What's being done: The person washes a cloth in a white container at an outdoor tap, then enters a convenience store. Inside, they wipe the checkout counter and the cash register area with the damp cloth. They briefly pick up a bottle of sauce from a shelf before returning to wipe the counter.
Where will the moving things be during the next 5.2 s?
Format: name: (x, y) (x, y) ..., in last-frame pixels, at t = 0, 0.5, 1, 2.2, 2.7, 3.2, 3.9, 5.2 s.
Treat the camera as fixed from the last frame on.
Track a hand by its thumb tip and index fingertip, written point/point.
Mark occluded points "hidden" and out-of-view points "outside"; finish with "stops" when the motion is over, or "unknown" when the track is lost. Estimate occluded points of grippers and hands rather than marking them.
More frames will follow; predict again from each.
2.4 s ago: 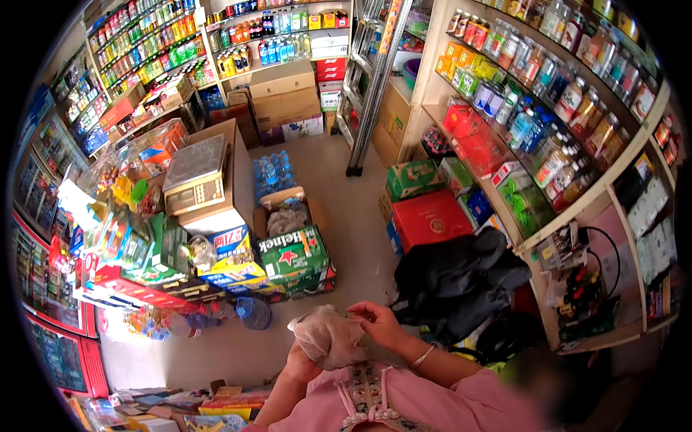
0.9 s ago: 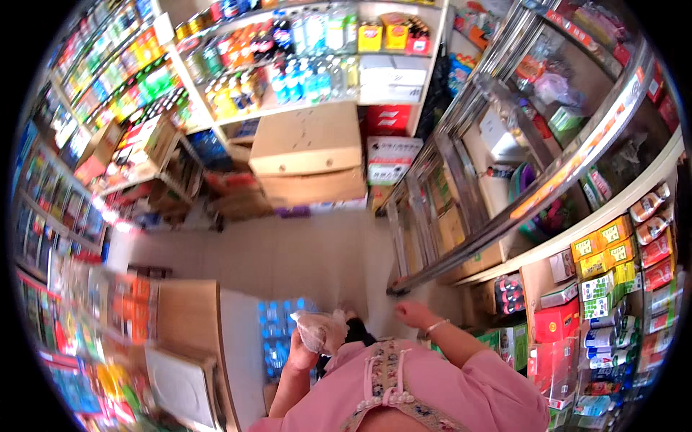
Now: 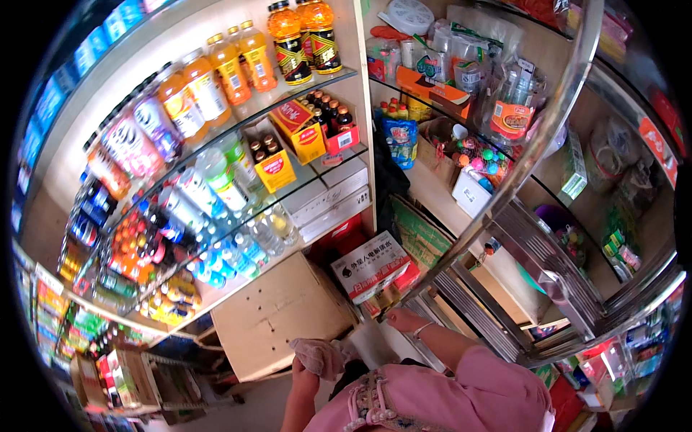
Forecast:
beige cleaning cloth: (321, 356) (295, 239) (313, 200) (304, 204) (308, 206) (317, 193) (378, 286) (332, 306)
yellow detergent bottle with red cap: hidden (401, 106) (401, 106) hidden hidden (415, 144) (354, 249) (344, 278)
left hand: (318, 349)/(320, 343) (304, 248)/(308, 239) (279, 186)/(300, 183) (324, 212)/(328, 196) (313, 204)/(320, 202) (312, 192)/(315, 178) (332, 253)/(361, 253) (317, 280)/(327, 279)
right hand: (389, 322)/(392, 317) (405, 245)/(408, 246) (423, 176)/(425, 176) (408, 107)/(411, 107) (428, 103)/(432, 102) (429, 133)/(437, 137) (349, 227)/(363, 211) (368, 273)/(372, 262)

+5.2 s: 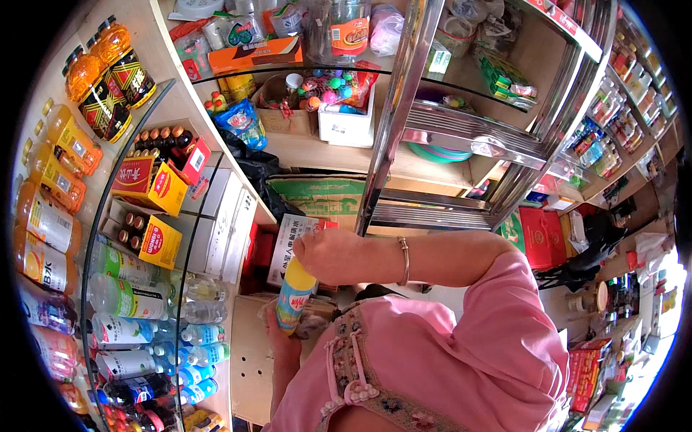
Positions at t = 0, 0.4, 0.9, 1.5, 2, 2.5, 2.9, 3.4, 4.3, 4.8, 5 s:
beige cleaning cloth: (309, 319) (311, 314) (327, 308) (286, 278) (286, 280) (286, 284) (280, 285) (281, 279) (256, 291) (247, 275) (250, 269)
yellow detergent bottle with red cap: (296, 287) (282, 288) (301, 269) (317, 270) (308, 262) (295, 263) (290, 266) (309, 252) (249, 162) (244, 131) (244, 112)
left hand: (276, 311)/(281, 301) (265, 300)/(295, 286) (291, 275)/(309, 259) (267, 283)/(279, 260) (274, 284)/(283, 262) (270, 284)/(282, 265) (264, 287)/(276, 267) (271, 293)/(282, 272) (233, 308)/(241, 286) (224, 293)/(232, 272) (225, 291)/(233, 270)
right hand: (319, 265)/(313, 253) (298, 252)/(278, 241) (306, 290)/(289, 231) (324, 271)/(307, 248) (324, 276)/(322, 246) (320, 270)/(314, 242) (311, 272)/(307, 245) (310, 258)/(306, 237) (256, 158)/(259, 116) (236, 126)/(235, 111) (240, 105)/(243, 92)

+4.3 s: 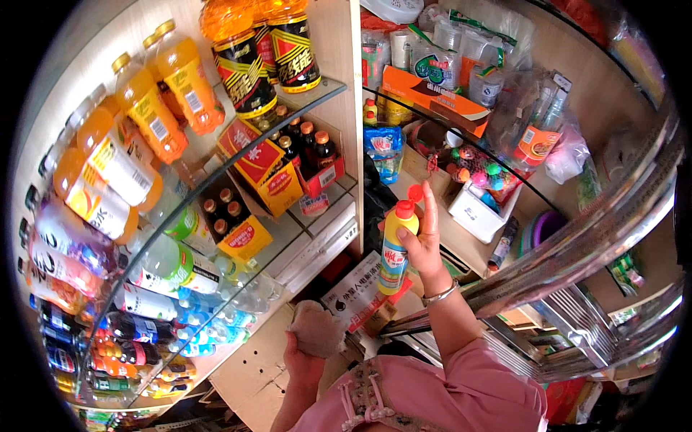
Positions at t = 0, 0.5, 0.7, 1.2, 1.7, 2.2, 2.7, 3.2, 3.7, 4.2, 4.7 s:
beige cleaning cloth: (317, 328) (318, 312) (325, 309) (324, 316) (329, 325) (333, 323) (331, 324) (332, 321) (339, 316) (350, 334) (487, 414)
yellow detergent bottle with red cap: (397, 248) (396, 180) (403, 156) (401, 133) (391, 112) (389, 116) (387, 120) (391, 120) (391, 120) hidden hidden
left hand: (286, 329)/(306, 313) (287, 317)/(306, 298) (290, 315)/(307, 297) (293, 323)/(308, 307) (300, 331)/(310, 322) (306, 318)/(316, 310) (306, 321)/(318, 313) (309, 317)/(323, 308) (311, 315)/(329, 304) (326, 324)/(353, 322) (488, 394)/(494, 403)
right hand: (398, 230)/(423, 184) (386, 162)/(393, 144) (399, 139)/(408, 127) (444, 124)/(445, 124) (409, 102)/(414, 100) (391, 98)/(396, 93) (396, 119)/(395, 113) (424, 113)/(425, 110) (407, 134)/(405, 129) (385, 309)/(380, 302) (478, 408)/(465, 400)

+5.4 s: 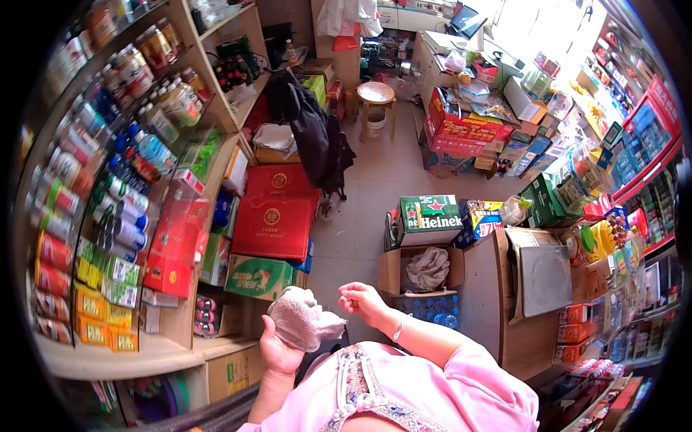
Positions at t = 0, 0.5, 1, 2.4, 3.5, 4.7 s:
beige cleaning cloth: (304, 319) (331, 159) (372, 88) (416, 34) (423, 32) (426, 40)
left hand: (263, 312)/(294, 297) (307, 146)/(331, 148) (355, 82)/(375, 84) (406, 29)/(415, 32) (420, 29)/(425, 35) (425, 36)/(426, 39)
right hand: (346, 292)/(343, 291) (393, 220)/(392, 220) (424, 172)/(423, 173) (446, 67)/(446, 69) (446, 50)/(446, 51) (445, 50)/(445, 51)

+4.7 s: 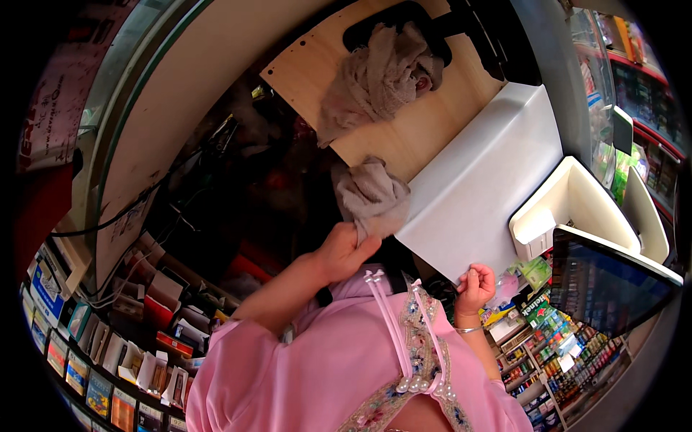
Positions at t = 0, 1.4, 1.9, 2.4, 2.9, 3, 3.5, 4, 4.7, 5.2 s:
beige cleaning cloth: (371, 197) (376, 207) (388, 197) (393, 186) (400, 171) (419, 153) (447, 131) (439, 140) (452, 137) (449, 133)
left hand: (380, 237)/(385, 231) (361, 252)/(385, 243) (388, 216)/(399, 210) (393, 203)/(402, 196) (408, 185)/(416, 183) (421, 166)/(429, 165) (448, 143)/(453, 143) (433, 151)/(436, 150) (449, 148)/(451, 150) (444, 152)/(449, 153)

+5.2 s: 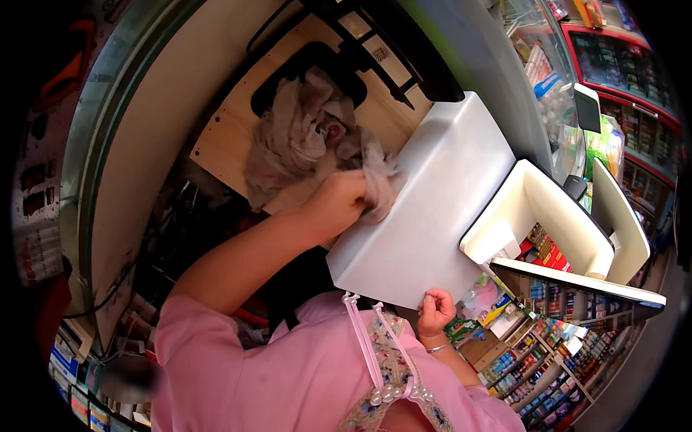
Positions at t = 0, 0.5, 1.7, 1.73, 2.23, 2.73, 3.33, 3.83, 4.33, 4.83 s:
beige cleaning cloth: (374, 173) (379, 169) (407, 119) (408, 115) (434, 93) (441, 85) (361, 227) (426, 150) (407, 187) (348, 251)
left hand: (373, 193)/(376, 195) (378, 187)/(384, 189) (426, 144)/(433, 138) (430, 139)/(437, 134) (461, 125)/(448, 108) (461, 133)/(444, 107) (343, 289)/(359, 277) (398, 185)/(415, 182) (395, 207)/(403, 205) (342, 271)/(349, 269)

